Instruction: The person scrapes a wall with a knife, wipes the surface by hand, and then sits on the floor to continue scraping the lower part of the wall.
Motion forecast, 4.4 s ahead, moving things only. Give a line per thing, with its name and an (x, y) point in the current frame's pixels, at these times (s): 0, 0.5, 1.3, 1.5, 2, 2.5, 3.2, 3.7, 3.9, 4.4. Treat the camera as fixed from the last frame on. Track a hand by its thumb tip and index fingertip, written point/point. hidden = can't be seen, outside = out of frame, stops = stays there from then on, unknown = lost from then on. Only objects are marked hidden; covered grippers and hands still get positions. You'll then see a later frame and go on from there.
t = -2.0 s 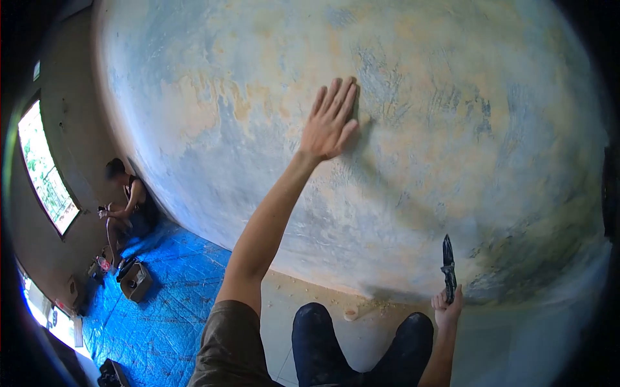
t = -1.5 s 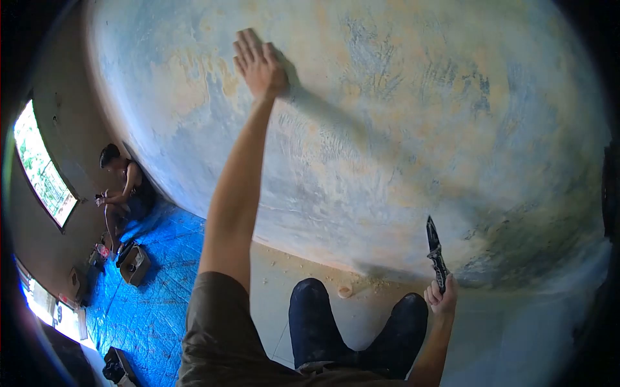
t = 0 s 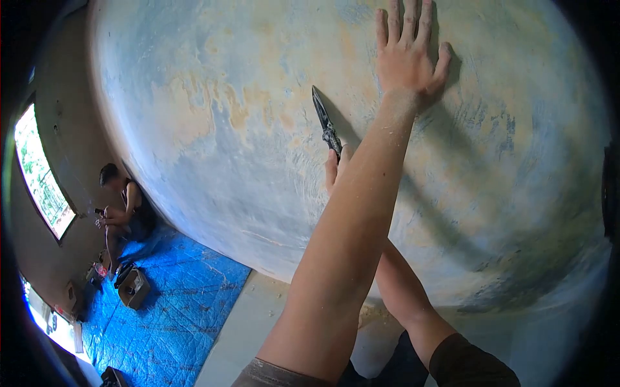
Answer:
black folding knife: (328, 130) (316, 131) (327, 137) (312, 130) (309, 127) (333, 200) (425, 302) (463, 307) (474, 312) (473, 310)
right hand: (326, 152)/(340, 143) (321, 152)/(334, 149) (330, 155)/(343, 159) (320, 153)/(330, 160) (316, 155)/(326, 164) (353, 248)/(355, 240) (427, 312)/(428, 319) (464, 318)/(462, 322) (472, 322)/(467, 329) (473, 322)/(467, 327)

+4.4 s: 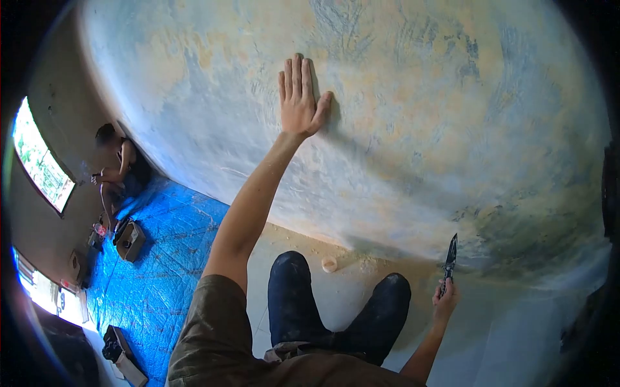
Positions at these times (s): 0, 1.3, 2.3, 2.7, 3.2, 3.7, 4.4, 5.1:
black folding knife: (449, 264) (311, 202) (232, 182) (215, 185) (250, 132) (227, 76) (220, 86) (217, 87)
left hand: (327, 92)/(303, 59) (205, 125)/(193, 111) (156, 184)/(147, 169) (152, 186)/(146, 171) (190, 140)/(181, 119) (212, 80)/(183, 59) (212, 104)/(203, 82) (212, 98)/(207, 78)
right hand: (449, 278)/(442, 283) (316, 208)/(322, 217) (233, 194)/(247, 202) (218, 194)/(231, 203) (249, 144)/(262, 147) (229, 91)/(244, 82) (229, 96)/(244, 93) (221, 100)/(235, 103)

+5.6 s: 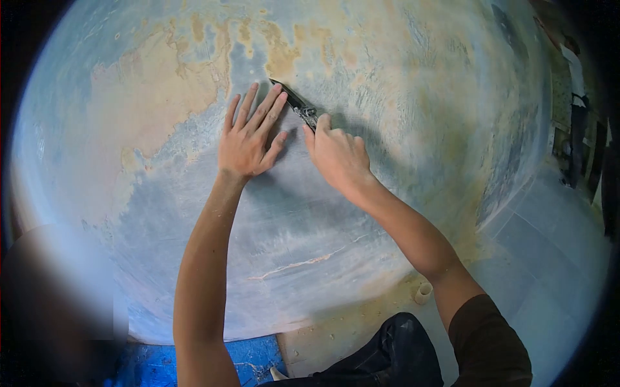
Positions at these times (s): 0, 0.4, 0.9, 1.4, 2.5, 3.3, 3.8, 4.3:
black folding knife: (303, 108) (302, 91) (304, 105) (302, 100) (298, 104) (299, 92) (294, 78) (295, 88)
left hand: (286, 130)/(284, 92) (287, 111)/(284, 75) (288, 126)/(283, 89) (286, 120)/(281, 86) (287, 125)/(279, 86) (290, 123)/(281, 80) (290, 125)/(280, 81) (286, 127)/(272, 81)
right hand: (306, 129)/(325, 132) (305, 111)/(325, 116) (306, 124)/(320, 127) (304, 117)/(322, 120) (298, 120)/(317, 125) (297, 108)/(318, 113) (296, 93)/(314, 98) (296, 102)/(317, 106)

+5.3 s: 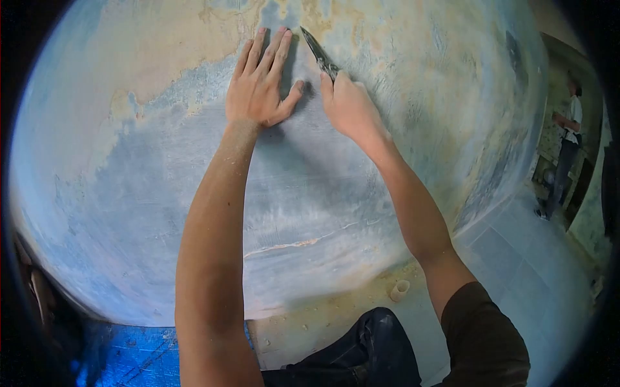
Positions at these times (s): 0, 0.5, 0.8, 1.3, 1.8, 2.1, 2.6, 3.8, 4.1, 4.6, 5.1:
black folding knife: (325, 63) (329, 54) (331, 61) (330, 76) (333, 72) (330, 78) (331, 80) (334, 78) (337, 64) (346, 57) (350, 51)
right hand: (324, 75)/(340, 87) (328, 68)/(344, 79) (330, 74)/(346, 86) (330, 89)/(346, 100) (332, 85)/(347, 96) (330, 95)/(344, 106) (330, 95)/(345, 107) (333, 88)/(348, 109) (333, 75)/(346, 97) (341, 63)/(351, 92) (345, 59)/(356, 89)

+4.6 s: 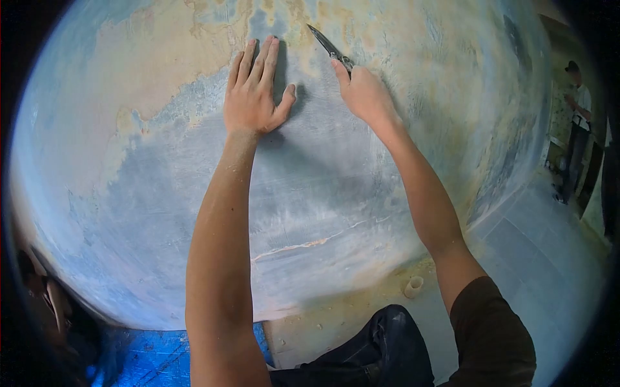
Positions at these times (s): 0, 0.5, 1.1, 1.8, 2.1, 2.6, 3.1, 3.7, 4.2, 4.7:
black folding knife: (338, 57) (341, 51) (338, 55) (332, 63) (333, 55) (333, 63) (335, 72) (334, 70) (333, 1) (332, 75)
right hand: (333, 64)/(347, 92) (337, 59)/(352, 88) (336, 65)/(349, 88) (330, 76)/(344, 101) (331, 65)/(347, 90) (330, 73)/(349, 95) (333, 82)/(352, 106) (331, 80)/(347, 104) (317, 6)/(334, 12) (330, 85)/(346, 107)

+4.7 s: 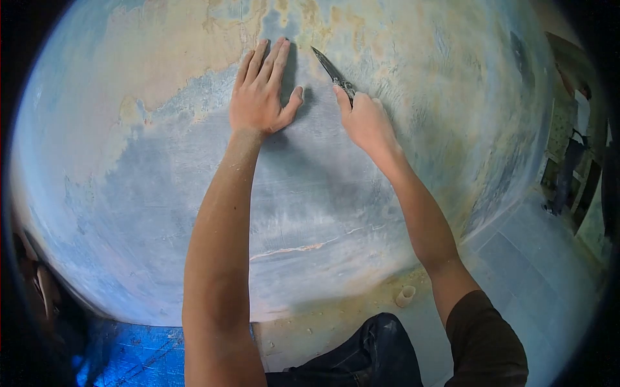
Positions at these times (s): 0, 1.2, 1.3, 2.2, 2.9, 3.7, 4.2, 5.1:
black folding knife: (340, 80) (336, 63) (336, 84) (336, 76) (338, 79) (346, 60) (348, 65) (357, 52)
right hand: (337, 90)/(352, 113) (331, 72)/(348, 98) (334, 95)/(349, 120) (333, 85)/(349, 111) (337, 89)/(352, 116) (344, 70)/(354, 101) (344, 73)/(355, 101) (352, 56)/(363, 91)

